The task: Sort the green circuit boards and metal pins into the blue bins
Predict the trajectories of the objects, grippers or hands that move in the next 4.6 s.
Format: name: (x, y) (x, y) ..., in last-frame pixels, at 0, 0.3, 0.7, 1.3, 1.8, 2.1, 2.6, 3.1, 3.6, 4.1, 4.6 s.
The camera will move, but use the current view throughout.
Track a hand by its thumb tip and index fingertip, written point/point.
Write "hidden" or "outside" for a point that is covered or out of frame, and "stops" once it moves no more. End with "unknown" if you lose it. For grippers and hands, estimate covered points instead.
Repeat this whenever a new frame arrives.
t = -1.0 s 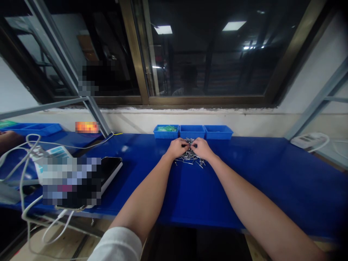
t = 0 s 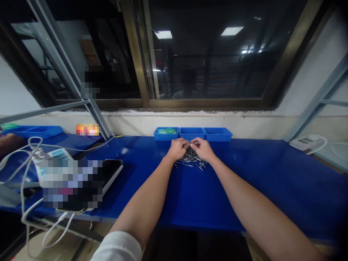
thin metal pin: (190, 143) (190, 144) (203, 141) hidden hidden hidden hidden hidden hidden hidden hidden
thin metal pin: hidden hidden hidden hidden hidden hidden hidden (191, 143) (190, 142) (191, 142) (208, 135)
left hand: (189, 144)/(190, 146) (189, 145)/(191, 148) (182, 142)/(184, 140) (181, 143)/(180, 141) (184, 144)/(181, 140) (190, 147)/(183, 142) (188, 147)/(186, 145) (189, 145)/(190, 144) (188, 145)/(190, 145) (189, 146)/(191, 146) (182, 140)/(180, 133)
right hand: (191, 144)/(191, 144) (191, 146)/(191, 144) (203, 142)/(201, 138) (204, 140)/(203, 133) (199, 142)/(197, 135) (191, 148)/(191, 146) (191, 147)/(190, 149) (192, 144)/(192, 147) (191, 143)/(190, 144) (192, 145)/(191, 143) (210, 139)/(208, 134)

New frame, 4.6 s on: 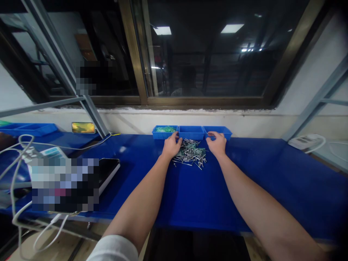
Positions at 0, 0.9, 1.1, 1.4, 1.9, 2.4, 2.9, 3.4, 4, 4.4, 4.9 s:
left hand: (181, 138)/(179, 131) (189, 147)/(185, 141) (190, 148)/(186, 142) (189, 147)/(186, 143) (190, 144)/(188, 141) (188, 143)/(189, 146) (189, 142)/(189, 138) (186, 144)/(184, 134) (188, 146)/(186, 139) (188, 146)/(189, 144) (189, 146)/(189, 147)
right hand: (209, 138)/(208, 133) (198, 145)/(196, 142) (199, 143)/(197, 141) (197, 147)/(196, 147) (198, 140)/(199, 146) (192, 140)/(196, 147) (196, 141)/(196, 141) (205, 138)/(206, 131) (199, 141)/(199, 132) (189, 150)/(186, 147) (191, 148)/(190, 150)

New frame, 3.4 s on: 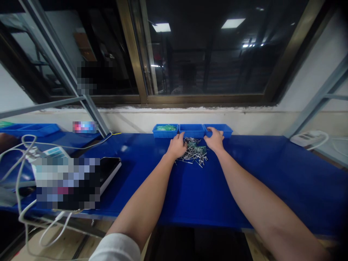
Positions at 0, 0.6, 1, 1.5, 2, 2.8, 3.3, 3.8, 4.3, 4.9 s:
thin metal pin: hidden hidden hidden hidden hidden (193, 139) (191, 140) (200, 131) hidden hidden
left hand: (186, 143)/(184, 132) (189, 144)/(186, 137) (189, 144)/(189, 142) (189, 144)/(190, 145) (189, 145)/(189, 145) (191, 143)/(192, 141) (189, 141)/(190, 142) (187, 137)/(186, 135) (186, 140)/(186, 137) (188, 144)/(190, 143)
right hand: (206, 136)/(206, 129) (200, 139)/(200, 130) (190, 148)/(187, 145) (192, 146)/(191, 148) (191, 146)/(189, 146) (195, 136)/(195, 136) (192, 141)/(193, 139) (200, 137)/(201, 130) (205, 137)/(210, 127) (189, 146)/(189, 144)

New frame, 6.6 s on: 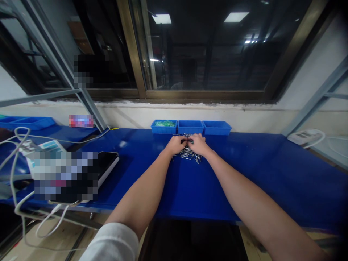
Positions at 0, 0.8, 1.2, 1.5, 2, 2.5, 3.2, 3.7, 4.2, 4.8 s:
left hand: (186, 142)/(190, 141) (188, 141)/(190, 141) (185, 137)/(188, 138) (186, 137)/(188, 138) (182, 138)/(183, 134) (187, 141)/(187, 139) stops
right hand: (189, 142)/(187, 141) (190, 139)/(188, 135) (190, 138)/(189, 136) (191, 137)/(191, 135) (205, 134)/(205, 125) (195, 137)/(195, 131) (188, 143)/(187, 139) (187, 144)/(187, 141) (191, 141)/(190, 143) (193, 134)/(192, 139)

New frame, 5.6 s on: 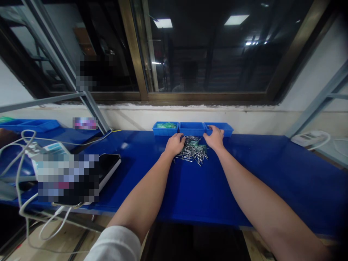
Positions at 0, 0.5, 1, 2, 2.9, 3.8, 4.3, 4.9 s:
thin metal pin: hidden hidden hidden (193, 138) (201, 132) hidden hidden hidden
left hand: (185, 137)/(184, 135) (189, 140)/(187, 138) (189, 141)/(189, 142) (192, 142)/(192, 141) (188, 137)/(188, 134) (188, 142)/(189, 142) stops
right hand: (205, 134)/(208, 127) (190, 143)/(191, 141) (188, 145)/(187, 145) (195, 137)/(193, 140) (201, 134)/(200, 132) (189, 145)/(189, 141) (189, 145)/(190, 140) (189, 144)/(188, 146)

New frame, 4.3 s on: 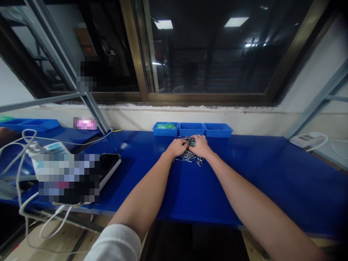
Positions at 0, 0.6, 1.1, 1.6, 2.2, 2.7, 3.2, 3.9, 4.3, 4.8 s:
thin metal pin: hidden hidden (189, 138) (188, 138) (204, 130) hidden hidden hidden hidden hidden
left hand: (188, 143)/(190, 146) (188, 143)/(189, 145) (188, 140)/(189, 141) (186, 137)/(186, 142) (187, 137)/(187, 138) (188, 139)/(188, 139) (187, 141)/(188, 140) (186, 141)/(189, 141) (185, 141)/(188, 138) (184, 141)/(188, 138)
right hand: (189, 146)/(190, 140) (189, 145)/(188, 146) (190, 141)/(189, 138) (190, 138)/(191, 138) (204, 132)/(204, 131) (200, 138)/(207, 127) (188, 144)/(190, 139) (187, 147)/(187, 145) (187, 146)/(186, 146) (186, 147)/(185, 149)

